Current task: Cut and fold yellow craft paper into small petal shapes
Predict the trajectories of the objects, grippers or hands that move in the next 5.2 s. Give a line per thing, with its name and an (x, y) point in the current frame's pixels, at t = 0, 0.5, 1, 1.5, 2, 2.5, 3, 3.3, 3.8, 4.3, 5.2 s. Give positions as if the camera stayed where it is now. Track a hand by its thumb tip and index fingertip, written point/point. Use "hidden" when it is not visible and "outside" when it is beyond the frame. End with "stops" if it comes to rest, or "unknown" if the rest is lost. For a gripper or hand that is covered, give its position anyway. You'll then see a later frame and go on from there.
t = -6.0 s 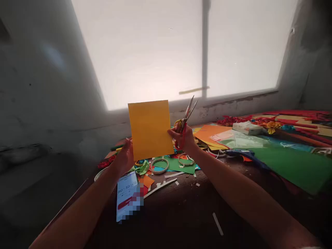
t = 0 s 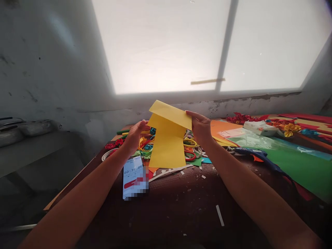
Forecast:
yellow paper sheet: (171, 114) (155, 127) (166, 134) (169, 138) (170, 139) (170, 139) (171, 139) (171, 139) (169, 141) (163, 135) (172, 125)
left hand: (146, 120)/(151, 124) (152, 124)/(150, 121) (167, 128)/(165, 127) (165, 130)/(163, 132) (167, 133)/(164, 136) (168, 134)/(164, 138) (169, 134)/(164, 137) (169, 135)/(165, 138) (165, 129)/(160, 125) (166, 110)/(161, 114) (173, 129)/(165, 136)
right hand: (188, 115)/(185, 113) (175, 129)/(171, 129) (170, 127)/(170, 124) (170, 127)/(171, 125) (169, 129)/(172, 125) (169, 131)/(172, 126) (169, 130)/(172, 126) (169, 130)/(172, 126) (174, 122)/(176, 124) (169, 130)/(171, 132) (180, 118)/(177, 121)

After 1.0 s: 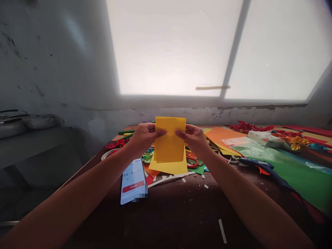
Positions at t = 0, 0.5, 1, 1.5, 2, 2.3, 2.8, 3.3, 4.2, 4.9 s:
yellow paper sheet: (170, 139) (173, 143) (174, 144) (175, 144) (175, 144) (175, 144) (173, 146) (167, 139) (177, 130) (141, 119)
yellow paper sheet: (169, 166) (169, 166) (169, 166) (169, 166) (169, 166) (169, 166) (169, 166) (169, 166) (169, 166) (172, 154)
left hand: (172, 133)/(169, 132) (170, 134)/(167, 137) (172, 138)/(167, 140) (173, 139)/(168, 143) (174, 139)/(168, 141) (174, 139)/(168, 142) (170, 133)/(165, 128) (171, 114)/(166, 118) (178, 134)/(169, 140) (142, 125)/(139, 131)
right hand: (175, 132)/(174, 128) (175, 132)/(176, 129) (174, 134)/(177, 130) (174, 135)/(177, 131) (174, 135)/(177, 131) (173, 135)/(177, 130) (180, 127)/(181, 129) (174, 135)/(175, 136) (186, 124)/(182, 126) (180, 144)/(184, 137)

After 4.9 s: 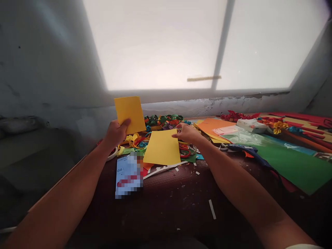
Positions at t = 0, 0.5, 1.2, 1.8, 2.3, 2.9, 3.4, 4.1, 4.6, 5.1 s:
scissors with red and yellow handles: (184, 150) (184, 150) (177, 150) (182, 118) (156, 145) (156, 144) (156, 144) (156, 144) (157, 144) (159, 142)
yellow paper sheet: (130, 115) (133, 119) (138, 121) (127, 117) (122, 115) (121, 114) (120, 114) (120, 114) (123, 112) (125, 112)
yellow paper sheet: (163, 147) (159, 129) (151, 138) stops
left hand: (131, 121)/(129, 128) (133, 123)/(132, 130) (138, 126)/(135, 132) (130, 121)/(130, 125) (128, 116)/(127, 122) (127, 115)/(126, 122) (126, 115)/(125, 122) (127, 114)/(125, 122) (127, 116)/(129, 120) (130, 117)/(131, 122)
right hand: (172, 138)/(176, 130) (172, 126)/(176, 126) (184, 152)/(179, 145) (184, 124)/(188, 119) (156, 141)/(164, 151) (156, 140)/(164, 150) (156, 140)/(164, 150) (157, 140)/(164, 151) (163, 133)/(164, 155) (166, 130)/(165, 154)

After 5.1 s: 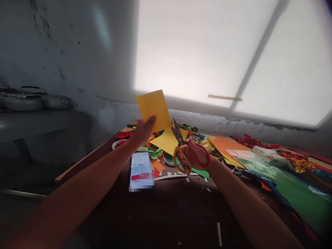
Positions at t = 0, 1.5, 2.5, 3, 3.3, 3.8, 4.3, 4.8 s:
scissors with red and yellow handles: (184, 146) (195, 134) (186, 139) (182, 143) (185, 141) (184, 143) (187, 141) (192, 141)
yellow paper sheet: (154, 111) (189, 133) hidden hidden hidden hidden hidden hidden
left hand: (156, 116)/(156, 121) (163, 117)/(166, 113) (160, 118)/(155, 123) (159, 116)/(155, 121) (156, 114)/(151, 120) (157, 115)/(152, 122) (164, 118)/(157, 126) (163, 119)/(156, 127)
right hand: (187, 136)/(182, 159) (180, 140)/(185, 141) (181, 140)/(182, 152) (178, 144)/(179, 156) (183, 141)/(181, 154) (180, 144)/(180, 156) (186, 138)/(183, 152) (192, 136)/(189, 153)

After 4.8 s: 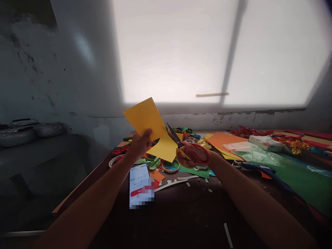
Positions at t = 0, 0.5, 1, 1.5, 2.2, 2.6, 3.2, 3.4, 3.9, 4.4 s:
scissors with red and yellow handles: (183, 147) (188, 144) (194, 140) (204, 131) (198, 158) (200, 165) stops
yellow paper sheet: (146, 120) (160, 124) (168, 125) (167, 126) (130, 145) (129, 149) stops
yellow paper sheet: (165, 148) (165, 148) (165, 148) (165, 148) (165, 148) (166, 148) (162, 147) (168, 136) (174, 134) (160, 137)
left hand: (154, 130)/(148, 139) (160, 133)/(154, 139) (162, 136)/(156, 143) (160, 137)/(156, 143) (123, 151)/(122, 149) (141, 143)/(142, 136) (131, 129)/(128, 130) (157, 140)/(155, 139) (162, 141)/(162, 142) (166, 136)/(162, 132)
right hand: (183, 141)/(185, 159) (187, 138)/(185, 157) (186, 135)/(186, 153) (198, 122)/(192, 141) (192, 151)/(202, 156) (169, 165)/(170, 151) (173, 148)/(172, 151) (188, 131)/(185, 133) (179, 140)/(178, 136) (175, 151)/(168, 135)

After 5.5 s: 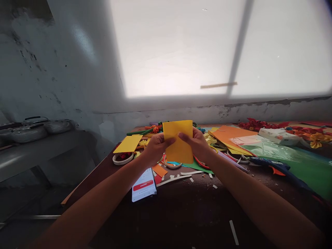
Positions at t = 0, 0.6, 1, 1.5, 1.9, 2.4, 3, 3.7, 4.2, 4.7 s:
yellow paper sheet: (178, 142) (178, 140) (178, 142) (177, 150) (179, 138) (178, 144) (170, 138) (177, 136) (179, 139) (158, 126)
left hand: (178, 138)/(178, 140) (178, 139)/(179, 139) (178, 137)/(178, 139) (179, 124)/(177, 127) (169, 154)/(175, 133) (162, 138)/(168, 137) (171, 139)/(168, 144) (175, 136)/(170, 143) (179, 142)/(173, 149) (157, 130)/(156, 134)
right hand: (178, 136)/(179, 132) (180, 132)/(179, 132) (186, 125)/(184, 128) (176, 136)/(176, 139) (182, 133)/(183, 138) (182, 135)/(181, 128) (187, 127)/(182, 128) (184, 132)/(183, 133) (193, 119)/(190, 124) (206, 160)/(203, 154)

